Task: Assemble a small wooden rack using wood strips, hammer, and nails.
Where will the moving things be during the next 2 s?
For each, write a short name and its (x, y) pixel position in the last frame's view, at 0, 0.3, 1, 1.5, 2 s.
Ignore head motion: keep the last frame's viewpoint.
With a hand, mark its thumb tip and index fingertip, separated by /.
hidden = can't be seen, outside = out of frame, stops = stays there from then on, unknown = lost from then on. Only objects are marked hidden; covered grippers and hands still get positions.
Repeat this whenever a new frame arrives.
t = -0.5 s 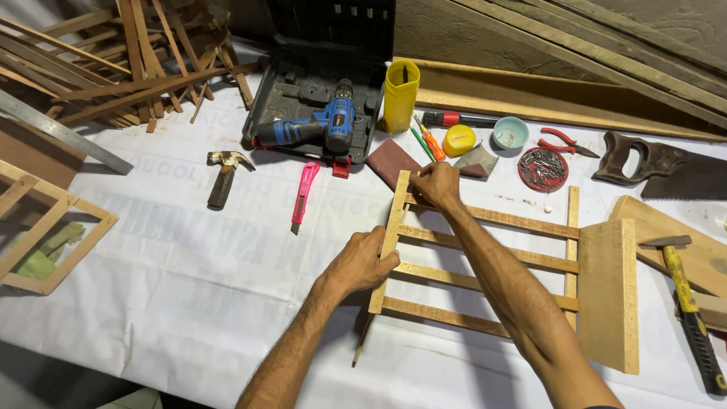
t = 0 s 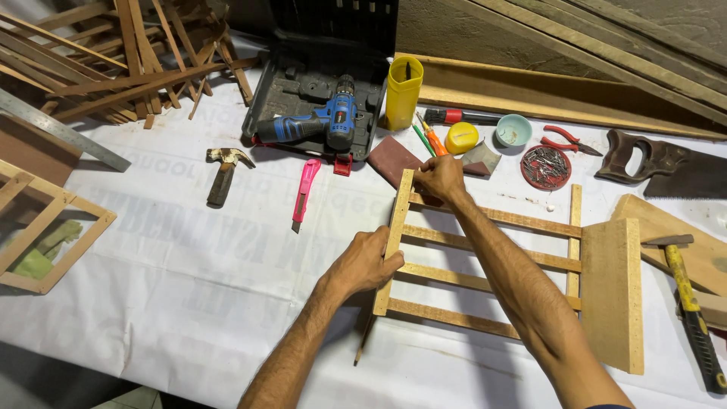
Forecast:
left hand: (398, 254)/(383, 252) (397, 251)/(388, 247) (411, 181)/(414, 179) stops

